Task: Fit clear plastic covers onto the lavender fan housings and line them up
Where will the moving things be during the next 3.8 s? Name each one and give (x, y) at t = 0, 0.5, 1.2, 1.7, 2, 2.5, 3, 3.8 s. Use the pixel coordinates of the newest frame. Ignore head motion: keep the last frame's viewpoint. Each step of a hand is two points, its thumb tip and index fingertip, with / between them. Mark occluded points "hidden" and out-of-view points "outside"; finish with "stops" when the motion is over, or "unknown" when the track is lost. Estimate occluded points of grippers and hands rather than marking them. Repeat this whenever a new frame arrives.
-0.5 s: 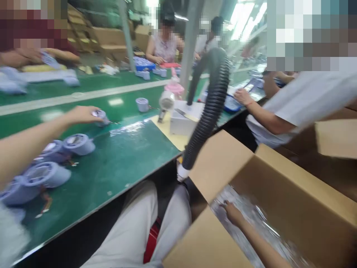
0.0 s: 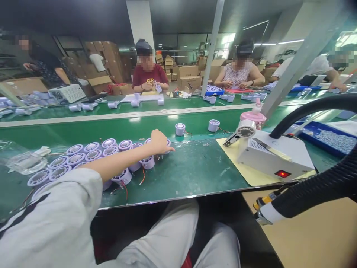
lavender fan housing: (166, 145) (200, 240) outside outside outside outside stops
left hand: (178, 149)/(165, 145) (209, 211)/(211, 228) outside/(231, 260) outside/(231, 257) outside/(234, 265) outside outside outside/(232, 267)

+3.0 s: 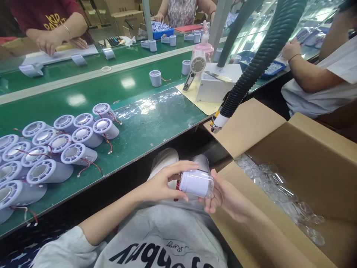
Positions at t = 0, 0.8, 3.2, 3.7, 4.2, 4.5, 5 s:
lavender fan housing: (195, 184) (196, 183) hidden (137, 84) stops
lavender fan housing: (103, 112) (103, 112) hidden (104, 113) (162, 154) (182, 180) (190, 180)
clear plastic cover: hidden hidden hidden hidden (219, 178) (201, 171) (202, 179)
right hand: (207, 167)/(198, 189) (209, 184)/(199, 171) unknown

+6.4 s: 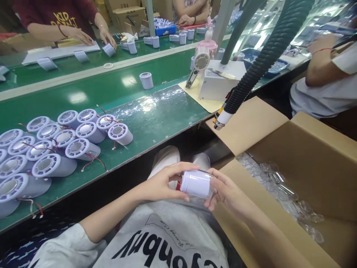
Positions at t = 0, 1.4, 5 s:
lavender fan housing: (196, 184) (196, 184) (138, 74)
lavender fan housing: (120, 134) (120, 134) (164, 164)
left hand: (193, 204)/(201, 168) (190, 195)/(195, 170) (161, 152)/(169, 157)
right hand: (208, 176)/(203, 181) (200, 194)/(194, 174) (206, 185)/(196, 168)

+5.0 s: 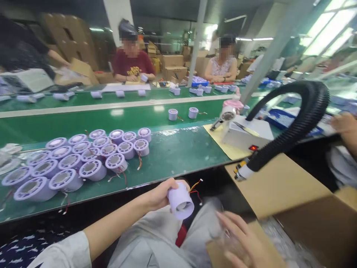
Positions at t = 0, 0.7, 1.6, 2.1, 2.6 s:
lavender fan housing: (181, 199) (202, 223) (210, 224) (212, 231) (212, 233)
clear plastic cover: (230, 240) (214, 227) (218, 230) (219, 237) (219, 238)
left hand: (182, 186)/(187, 193) (209, 250)/(211, 215) (207, 243)/(213, 208) (206, 255)/(218, 213) (204, 256)/(218, 216)
right hand: (222, 245)/(213, 217) (214, 228)/(214, 243) (219, 248)/(217, 225) (220, 251)/(220, 224) (224, 233)/(217, 228)

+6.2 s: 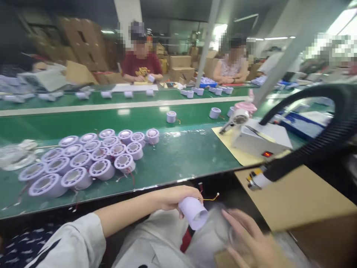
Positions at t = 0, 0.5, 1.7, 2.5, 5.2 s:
lavender fan housing: (194, 212) (211, 220) (221, 239) (221, 240) (181, 120)
lavender fan housing: (152, 136) (152, 136) (152, 136) (152, 136) (202, 199)
clear plastic cover: (234, 232) (225, 230) (228, 244) (227, 247) hidden
left hand: (200, 195)/(202, 208) (214, 248)/(218, 211) (209, 264)/(228, 221) (207, 264)/(226, 224) (205, 179)/(209, 196)
right hand: (226, 234)/(218, 211) (227, 222)/(226, 242) (234, 251)/(228, 229) (232, 223)/(217, 253) (244, 249)/(234, 224)

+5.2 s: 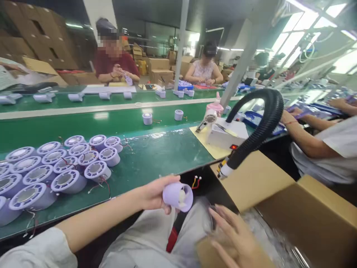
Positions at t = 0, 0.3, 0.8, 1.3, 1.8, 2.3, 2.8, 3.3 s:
lavender fan housing: (178, 196) (187, 220) (195, 222) (197, 229) (198, 233) (198, 235) (198, 235) (207, 211)
clear plastic cover: (222, 232) (205, 221) (206, 225) (206, 233) (206, 237) (206, 239) (207, 239) (213, 218)
left hand: (179, 176)/(185, 192) (196, 224)/(196, 215) (195, 243)/(202, 208) (193, 256)/(205, 212) (192, 261)/(205, 215) (192, 261)/(206, 216) (192, 263)/(206, 216) (203, 227)/(211, 192)
right hand: (215, 234)/(205, 213) (201, 229)/(198, 229) (207, 226)/(204, 231) (207, 249)/(206, 222) (210, 240)/(206, 222) (213, 224)/(205, 235) (209, 217)/(195, 242) (215, 205)/(203, 218)

